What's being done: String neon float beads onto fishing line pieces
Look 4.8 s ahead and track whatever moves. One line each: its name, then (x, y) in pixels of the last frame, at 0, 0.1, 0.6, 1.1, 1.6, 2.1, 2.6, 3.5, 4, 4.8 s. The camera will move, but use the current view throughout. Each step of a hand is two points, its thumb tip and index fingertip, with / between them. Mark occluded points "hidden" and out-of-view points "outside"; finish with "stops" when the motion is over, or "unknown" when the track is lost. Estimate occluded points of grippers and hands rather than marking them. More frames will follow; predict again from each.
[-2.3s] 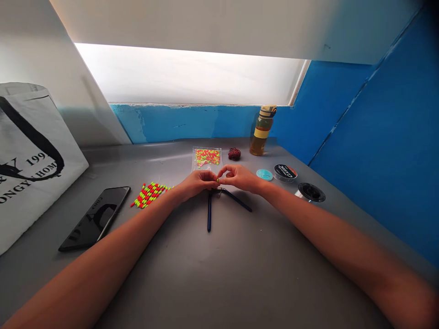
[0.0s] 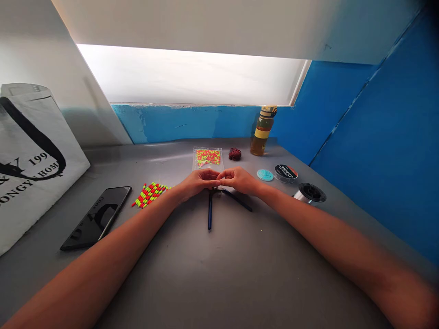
fishing line piece with neon beads: (218, 179) (218, 179) (219, 180) (219, 180) (219, 182) (219, 183) (220, 185) (217, 173) (216, 183) (229, 191)
left hand: (221, 183)/(224, 177) (221, 183)/(224, 177) (221, 183)/(224, 179) (221, 184)/(223, 180) (222, 186)/(223, 181) (221, 189)/(222, 183) (221, 189)/(221, 184) (215, 170)/(214, 165) stops
right hand: (217, 182)/(217, 183) (218, 182)/(218, 183) (218, 182)/(218, 184) (218, 184)/(218, 185) (218, 186)/(218, 186) (219, 188)/(217, 189) (219, 188)/(217, 189) (221, 171)/(220, 176) (219, 187)/(223, 193) (232, 200)/(239, 199)

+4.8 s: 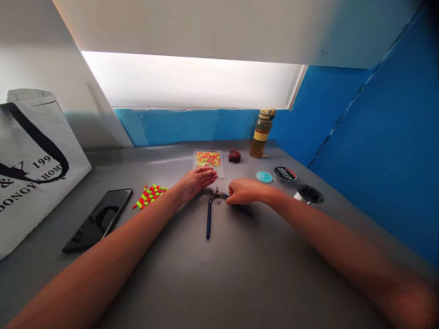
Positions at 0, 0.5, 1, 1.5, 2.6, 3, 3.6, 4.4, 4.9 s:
dark blue-handled pliers: (217, 199) (219, 187) (232, 165) (231, 175) (228, 176) (228, 176) (228, 176) (233, 174) (233, 174)
fishing line piece with neon beads: (229, 193) (237, 198) (237, 199) (237, 198) (237, 200) (238, 201) (237, 200) (235, 192) (230, 201)
left hand: (214, 173)/(213, 169) (214, 175)/(214, 171) (216, 176)/(215, 173) (216, 176)/(216, 174) (216, 175)/(217, 176) (216, 176)/(218, 176) (219, 179)/(219, 180) (223, 186)/(223, 185) (224, 189)/(221, 186)
right hand: (232, 202)/(239, 201) (220, 189)/(230, 186) (233, 166)/(238, 168) (225, 179)/(227, 177) (221, 179)/(229, 185) (221, 180)/(230, 186) (221, 178)/(227, 186) (223, 173)/(231, 182) (224, 172)/(231, 181)

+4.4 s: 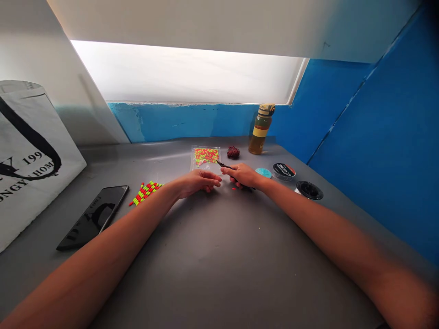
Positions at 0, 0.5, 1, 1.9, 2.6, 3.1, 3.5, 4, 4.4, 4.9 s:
fishing line piece with neon beads: (233, 189) (228, 198) (225, 197) (221, 194) (206, 177) stops
left hand: (221, 183)/(221, 182) (222, 186)/(218, 183) (222, 189)/(218, 184) (224, 194)/(220, 189) (193, 179)/(198, 180) (199, 181)/(203, 180) (199, 180)/(205, 179) (209, 184)/(207, 185) (212, 171)/(210, 172) (208, 170)/(210, 169)
right hand: (221, 169)/(229, 179) (222, 169)/(229, 178) (222, 168)/(227, 176) (224, 167)/(230, 176) (224, 175)/(232, 180) (224, 176)/(231, 181) (224, 176)/(231, 180) (224, 176)/(231, 180) (222, 177)/(230, 181) (222, 182)/(226, 185)

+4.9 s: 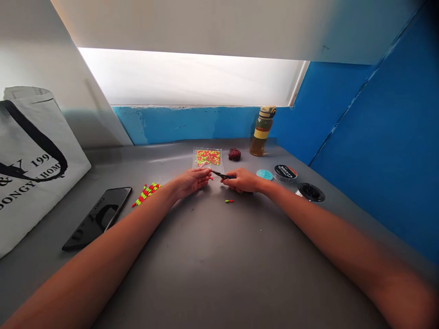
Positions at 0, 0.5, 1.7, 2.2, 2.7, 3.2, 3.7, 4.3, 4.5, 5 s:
dark blue-handled pliers: (227, 177) (226, 178) (226, 178) (226, 178) (226, 179) (226, 180) (226, 179) (226, 179) (227, 180) (234, 169)
right hand: (224, 183)/(228, 187) (224, 185)/(223, 188) (224, 185)/(223, 187) (223, 185)/(224, 189) (224, 185)/(223, 188) (224, 185)/(225, 189) (223, 185)/(226, 190) (224, 185)/(226, 189) (223, 186)/(227, 190) (227, 177)/(231, 174)

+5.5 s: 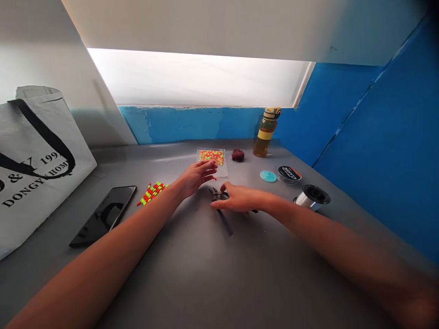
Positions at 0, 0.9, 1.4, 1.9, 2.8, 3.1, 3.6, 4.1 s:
left hand: (214, 163)/(214, 165) (213, 160)/(215, 161) (220, 172)/(222, 174) (222, 182)/(223, 181) (220, 190)/(222, 186) stops
right hand: (213, 207)/(222, 196) (220, 170)/(216, 171) (226, 174)/(224, 172) (222, 177)/(220, 175) (219, 187)/(219, 189) stops

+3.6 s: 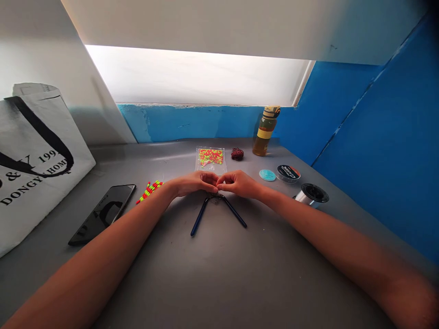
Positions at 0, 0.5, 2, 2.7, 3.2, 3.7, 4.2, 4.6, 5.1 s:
left hand: (217, 191)/(222, 186) (218, 190)/(221, 187) (217, 193)/(220, 191) (218, 197)/(220, 192) (218, 196)/(221, 192) (220, 178)/(222, 173) (214, 166)/(213, 163) stops
right hand: (218, 187)/(217, 189) (217, 188)/(217, 189) (218, 191)/(216, 193) (217, 195)/(216, 197) (217, 194)/(216, 197) (221, 176)/(218, 175) (218, 178)/(215, 183) (219, 173)/(220, 185) (221, 205)/(233, 204)

